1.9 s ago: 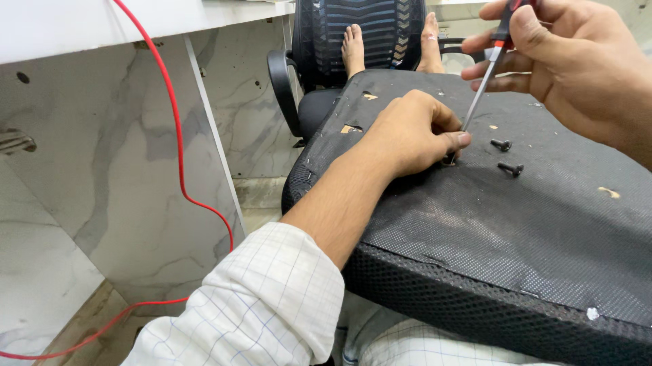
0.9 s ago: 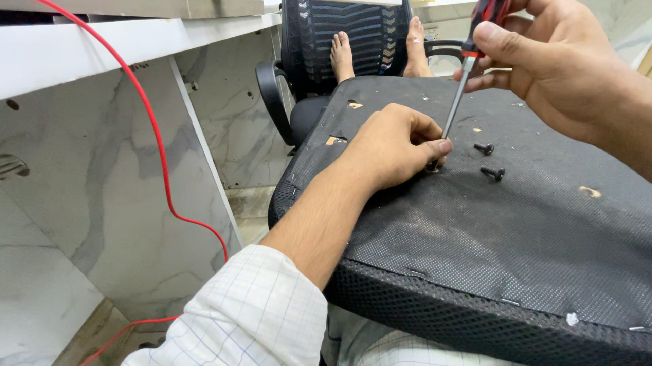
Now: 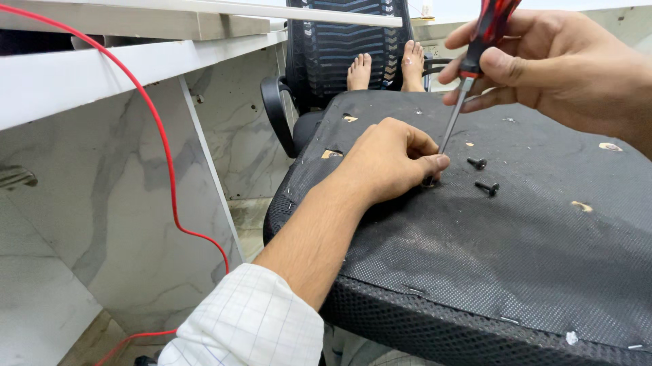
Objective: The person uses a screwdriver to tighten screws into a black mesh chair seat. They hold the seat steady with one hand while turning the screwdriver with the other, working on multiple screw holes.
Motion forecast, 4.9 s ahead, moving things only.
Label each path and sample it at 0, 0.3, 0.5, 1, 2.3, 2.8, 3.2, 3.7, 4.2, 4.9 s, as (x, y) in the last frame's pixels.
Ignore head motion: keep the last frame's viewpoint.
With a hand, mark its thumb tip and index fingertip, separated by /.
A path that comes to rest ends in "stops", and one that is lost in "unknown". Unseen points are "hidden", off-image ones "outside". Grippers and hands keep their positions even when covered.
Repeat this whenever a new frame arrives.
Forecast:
red and black screwdriver: (470, 73) (467, 74) (468, 72) (471, 71) (470, 73) (470, 82) (470, 79) (484, 79) (506, 61) (531, 57)
left hand: (445, 162)/(437, 160) (444, 164)/(437, 165) (444, 163)/(436, 160) (445, 158)/(436, 162) (446, 162)/(435, 161) (448, 166)/(437, 162) (451, 168)/(439, 162) (440, 185)/(433, 171) (442, 182)/(428, 165) (445, 139)/(426, 152)
right hand: (482, 55)/(453, 46) (486, 56)/(456, 52) (480, 54)/(460, 43) (480, 54)/(459, 47) (489, 54)/(457, 60) (483, 66)/(460, 63) (483, 70)/(463, 63) (473, 89)/(453, 94) (491, 62)/(477, 74) (524, 48)/(501, 65)

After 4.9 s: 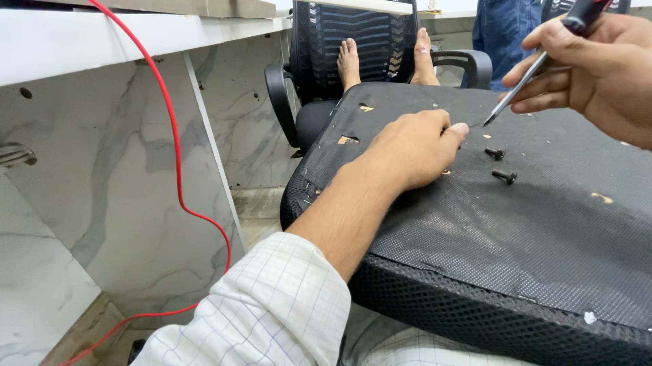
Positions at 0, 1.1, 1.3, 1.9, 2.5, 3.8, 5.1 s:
red and black screwdriver: (561, 37) (578, 88) (575, 96) (567, 113) (579, 106) (572, 126) (560, 122)
left hand: (466, 122)/(444, 137) (539, 198)/(496, 161) (476, 197)/(443, 169) (459, 176)/(454, 177) (462, 187)/(458, 166) (476, 184)/(466, 165) (474, 183)/(462, 164)
right hand: (555, 27)/(528, 47) (567, 82)/(541, 97) (561, 90)/(545, 107) (542, 118)/(539, 129) (531, 124)/(542, 107) (514, 140)/(521, 143) (507, 137)/(513, 143)

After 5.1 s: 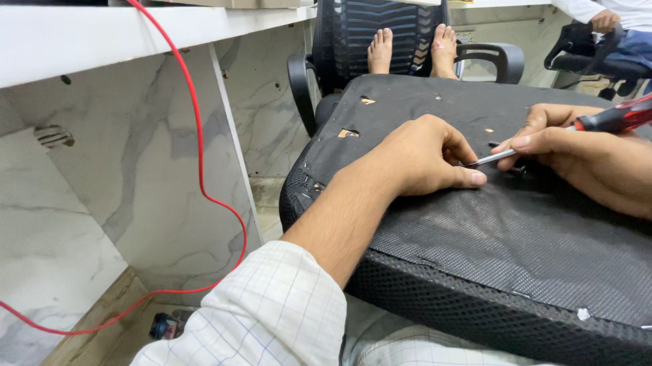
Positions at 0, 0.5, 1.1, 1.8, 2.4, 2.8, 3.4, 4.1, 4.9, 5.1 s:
red and black screwdriver: (581, 126) (582, 123) (588, 125) (582, 124) (594, 127) (603, 133) (596, 136) (591, 134) (595, 138) (597, 138)
black screw: (467, 166) (468, 167) (474, 168) (474, 170) (470, 167) (483, 174) (475, 171) (473, 170) (482, 177) (482, 175)
left hand: (481, 186)/(471, 165) (481, 185)/(469, 164) (481, 182)/(470, 165) (481, 187)/(463, 169) (483, 187)/(470, 166) (490, 190)/(475, 173) (490, 191)/(478, 172) (488, 190)/(477, 172) (495, 196)/(487, 179) (497, 197)/(486, 178)
right hand: (522, 138)/(528, 145) (528, 137)/(531, 143) (532, 138)/(533, 145) (526, 138)/(533, 146) (538, 138)/(536, 145) (541, 145)/(540, 151) (532, 148)/(537, 153) (534, 147)/(544, 154) (530, 151)/(545, 161) (531, 151)/(539, 157)

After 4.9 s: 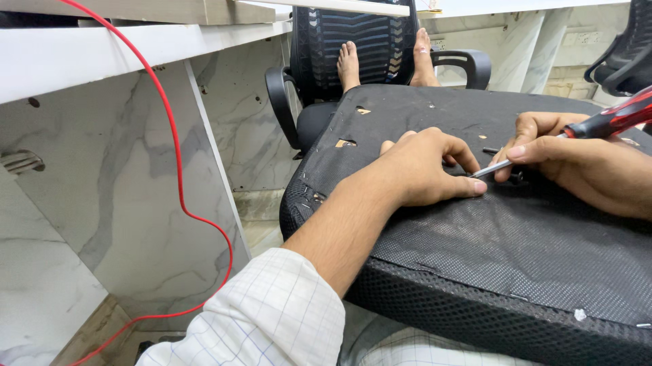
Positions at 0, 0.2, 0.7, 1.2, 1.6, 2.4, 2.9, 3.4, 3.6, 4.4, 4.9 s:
right hand: (511, 149)/(526, 157) (512, 149)/(520, 153) (509, 151)/(513, 159) (518, 149)/(529, 155) (518, 145)/(529, 153) (517, 145)/(525, 152) (517, 145)/(525, 153) (522, 144)/(530, 147) (522, 144)/(529, 148) (529, 141)/(534, 142) (524, 140)/(531, 147)

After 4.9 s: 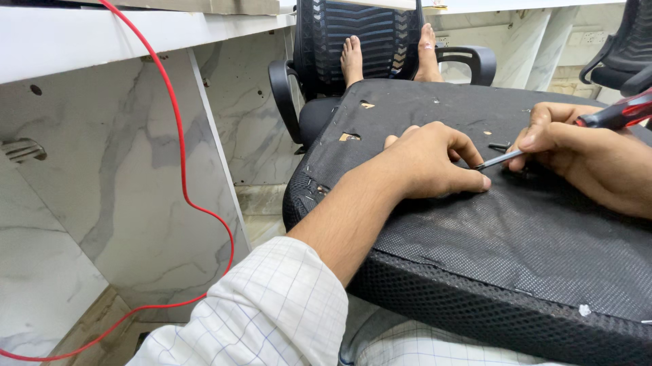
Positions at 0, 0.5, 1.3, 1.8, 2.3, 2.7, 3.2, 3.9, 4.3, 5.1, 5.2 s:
left hand: (487, 190)/(478, 172) (487, 191)/(476, 174) (486, 187)/(469, 172) (487, 188)/(469, 174) (482, 184)/(466, 170) (479, 183)/(465, 168) (482, 184)/(466, 168) (485, 185)/(470, 169) stops

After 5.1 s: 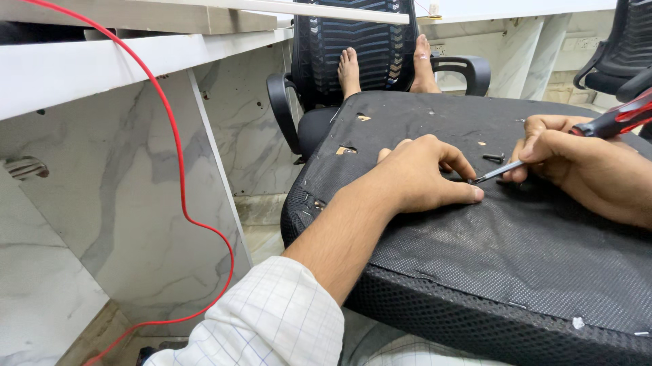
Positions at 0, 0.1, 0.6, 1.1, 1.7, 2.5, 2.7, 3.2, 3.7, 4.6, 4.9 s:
red and black screwdriver: (577, 131) (578, 132) (571, 138) (571, 138) (637, 95) (514, 62) (507, 88) (515, 94) (525, 80) (457, 77) (477, 74)
black screw: (472, 182) (473, 181) (468, 180) (470, 181) (381, 146) (444, 162) stops
left hand: (482, 201)/(469, 180) (482, 201)/(469, 180) (482, 202)/(469, 182) (481, 202)/(469, 184) (380, 136)/(371, 147) (449, 180)/(435, 170) (446, 179)/(434, 171) (439, 178)/(439, 165) (441, 180)/(433, 172) (446, 180)/(432, 170) (446, 180)/(435, 168)
right hand: (527, 147)/(539, 150) (526, 147)/(538, 150) (521, 150)/(532, 154) (521, 148)/(530, 153) (609, 65)/(597, 82) (506, 61)/(506, 58) (496, 86)/(501, 72) (502, 96)/(511, 74) (513, 78)/(524, 60) (450, 108)/(440, 110) (460, 103)/(456, 109)

